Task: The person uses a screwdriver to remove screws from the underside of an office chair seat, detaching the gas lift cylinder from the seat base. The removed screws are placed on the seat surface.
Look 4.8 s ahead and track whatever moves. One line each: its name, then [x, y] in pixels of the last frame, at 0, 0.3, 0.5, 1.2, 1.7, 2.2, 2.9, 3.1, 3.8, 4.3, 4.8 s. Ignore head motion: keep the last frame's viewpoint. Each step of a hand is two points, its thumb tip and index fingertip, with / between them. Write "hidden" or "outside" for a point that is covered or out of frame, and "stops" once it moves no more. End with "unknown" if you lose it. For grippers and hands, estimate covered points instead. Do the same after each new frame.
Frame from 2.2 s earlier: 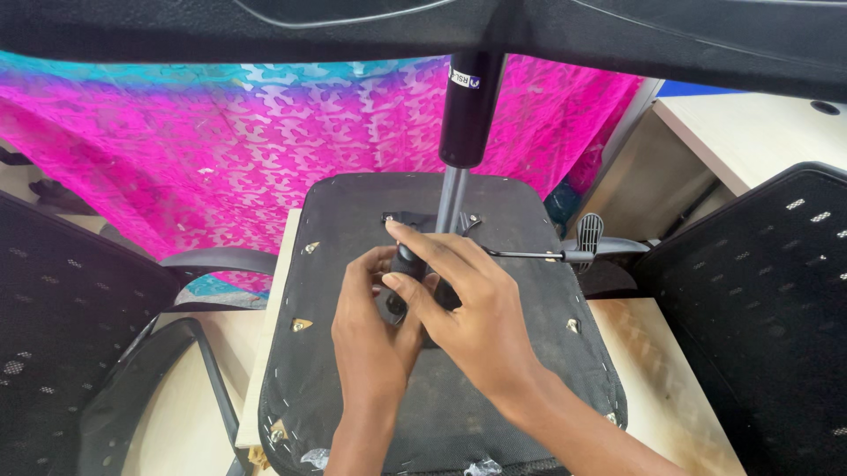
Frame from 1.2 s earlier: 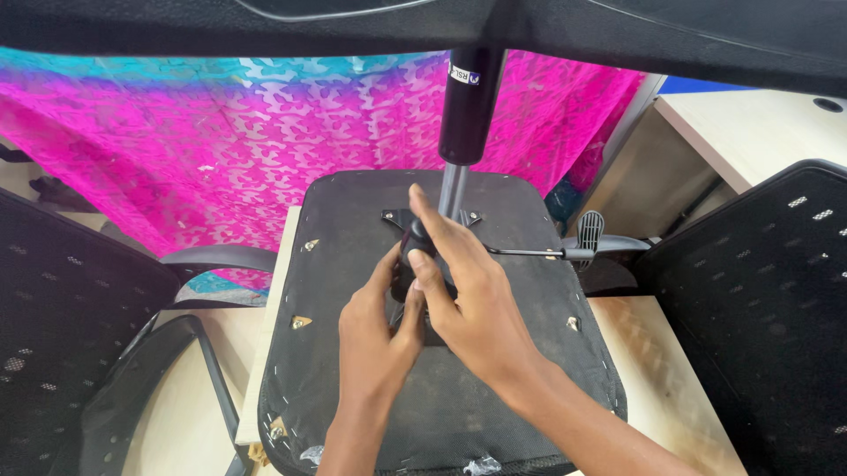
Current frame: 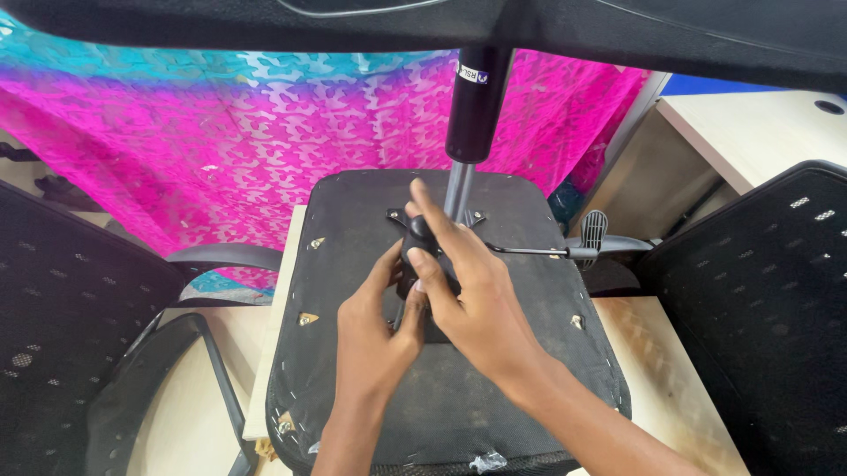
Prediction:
left hand: [425, 280]/[405, 234] [421, 284]/[395, 247] [419, 280]/[395, 246] [423, 280]/[402, 234] [419, 285]/[392, 245] [434, 288]/[390, 244] [424, 285]/[388, 253] [424, 280]/[404, 233] [427, 281]/[401, 232] [422, 283]/[396, 235] [423, 288]/[388, 244]
right hand: [411, 257]/[418, 187] [398, 270]/[396, 214] [417, 249]/[424, 181] [409, 258]/[408, 191] [402, 257]/[409, 192] [400, 266]/[401, 208] [398, 267]/[402, 213] [421, 254]/[414, 191] [413, 249]/[406, 191] [416, 249]/[414, 193] [400, 265]/[396, 220]

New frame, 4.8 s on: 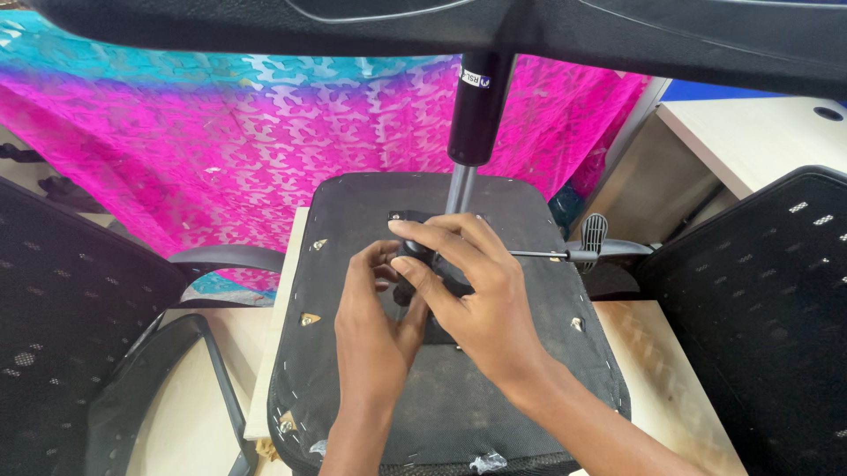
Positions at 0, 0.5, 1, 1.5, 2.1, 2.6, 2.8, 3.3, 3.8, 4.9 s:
left hand: [425, 289]/[391, 245] [430, 281]/[405, 232] [424, 278]/[400, 237] [422, 284]/[392, 244] [426, 277]/[400, 236] [419, 285]/[393, 241] [427, 273]/[402, 227] [421, 283]/[396, 240] [397, 334]/[387, 290] [401, 338]/[395, 330]
right hand: [403, 265]/[399, 221] [421, 252]/[414, 192] [421, 246]/[411, 194] [403, 265]/[405, 211] [422, 248]/[412, 187] [405, 260]/[403, 201] [417, 251]/[413, 191] [408, 258]/[406, 201] [398, 263]/[398, 213] [406, 258]/[398, 210]

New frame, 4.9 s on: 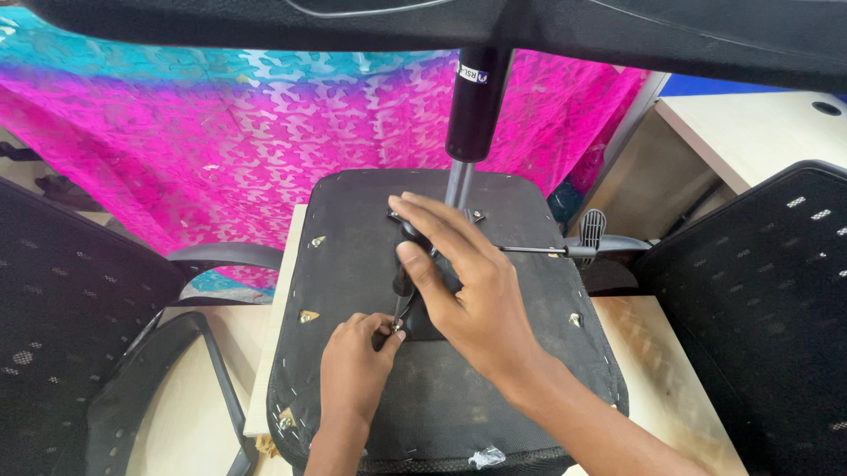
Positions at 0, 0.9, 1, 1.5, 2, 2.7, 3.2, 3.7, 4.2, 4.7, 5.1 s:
black-handled screwdriver: [405, 260] [411, 254] [407, 258] [404, 254] [411, 251] [409, 258] [488, 225] [582, 195] [517, 240] [525, 219] [577, 173]
metal screw: [398, 325] [399, 324] [399, 324] [398, 324] [398, 324] [398, 322] [426, 348] [431, 346] [431, 344] [431, 344] hidden
left hand: [400, 335]/[393, 327] [401, 333]/[394, 326] [401, 334]/[393, 325] [400, 333]/[392, 325] [401, 332]/[389, 332] [402, 330]/[395, 325] [434, 355]/[430, 339] [439, 356]/[437, 335] [409, 309]/[418, 314] [445, 263]/[434, 263] [499, 222]/[455, 207]
right hand: [404, 254]/[396, 206] [397, 256]/[398, 210] [404, 249]/[397, 195] [410, 246]/[399, 199] [393, 258]/[394, 204] [411, 241]/[396, 198] [515, 200]/[528, 163] [642, 154]/[655, 125] [567, 194]/[565, 177] [589, 181]/[579, 176] [647, 138]/[640, 138]

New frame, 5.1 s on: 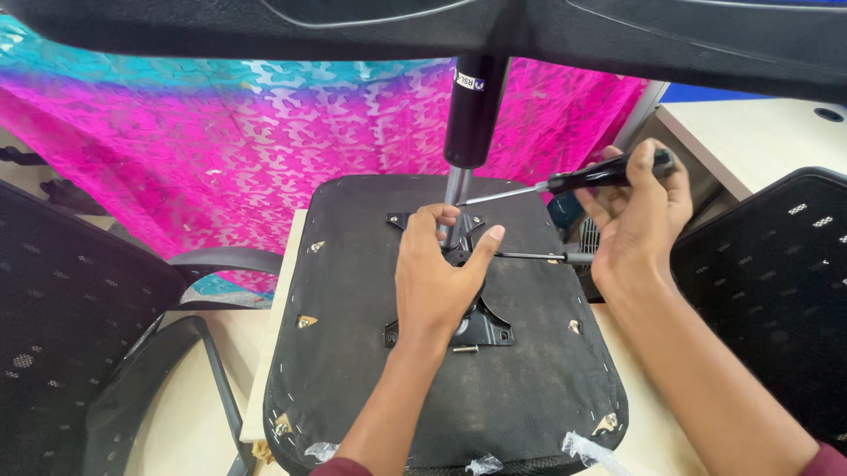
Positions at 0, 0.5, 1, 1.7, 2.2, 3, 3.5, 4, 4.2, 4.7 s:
black-handled screwdriver: [576, 181] [530, 187] [526, 186] [514, 170] stops
left hand: [496, 230]/[453, 215] [484, 253]/[474, 256] stops
right hand: [645, 147]/[638, 147] [546, 162]/[563, 155] [538, 163]/[554, 156] [524, 153]/[544, 107] [518, 139]/[531, 118] [516, 144]/[531, 127] [526, 132]/[539, 102] [524, 127]/[531, 101] [530, 138]/[538, 114] [532, 129]/[539, 101]

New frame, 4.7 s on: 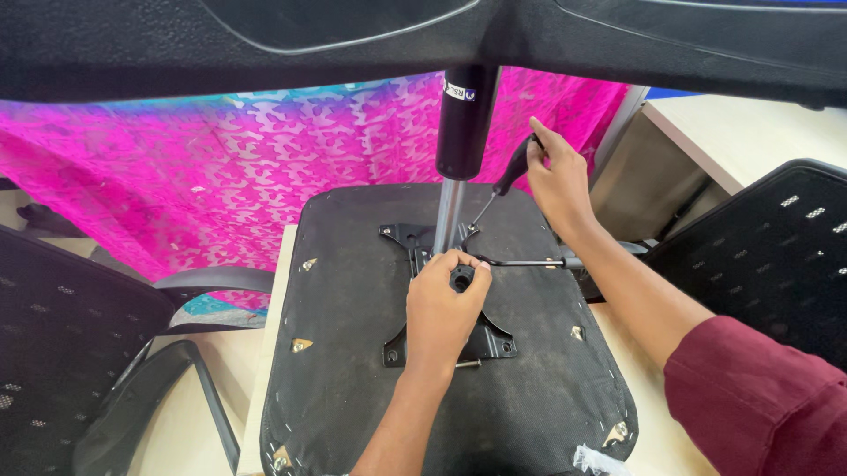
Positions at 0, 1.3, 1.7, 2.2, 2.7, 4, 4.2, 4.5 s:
right hand: [526, 135]/[531, 105] [517, 142]/[526, 122] [522, 141]/[531, 121] [519, 127]/[528, 98] [508, 129]/[519, 107] [521, 133]/[524, 106] [501, 134]/[510, 108] [514, 127]/[516, 103]

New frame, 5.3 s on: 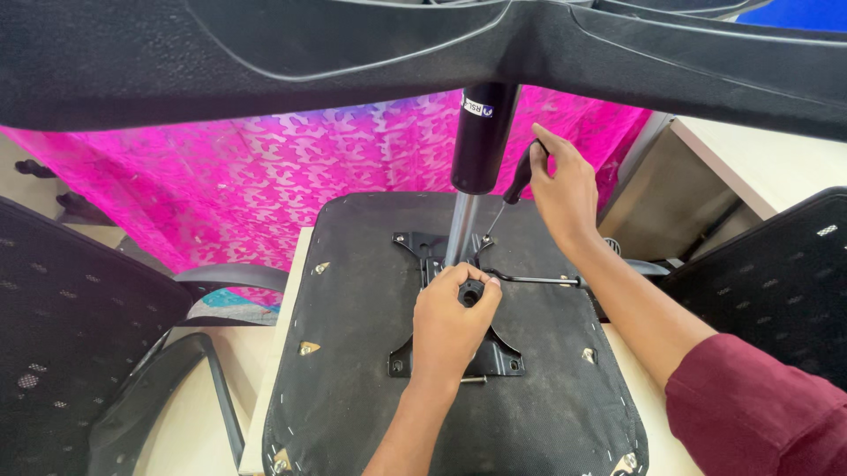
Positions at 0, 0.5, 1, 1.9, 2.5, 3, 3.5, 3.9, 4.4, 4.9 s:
right hand: [530, 141]/[536, 118] [525, 154]/[536, 132] [529, 158]/[540, 137] [528, 151]/[537, 128] [527, 149]/[540, 127] [529, 151]/[535, 133] [528, 137]/[536, 105] [533, 138]/[538, 111] [524, 143]/[535, 122] [528, 157]/[538, 140]

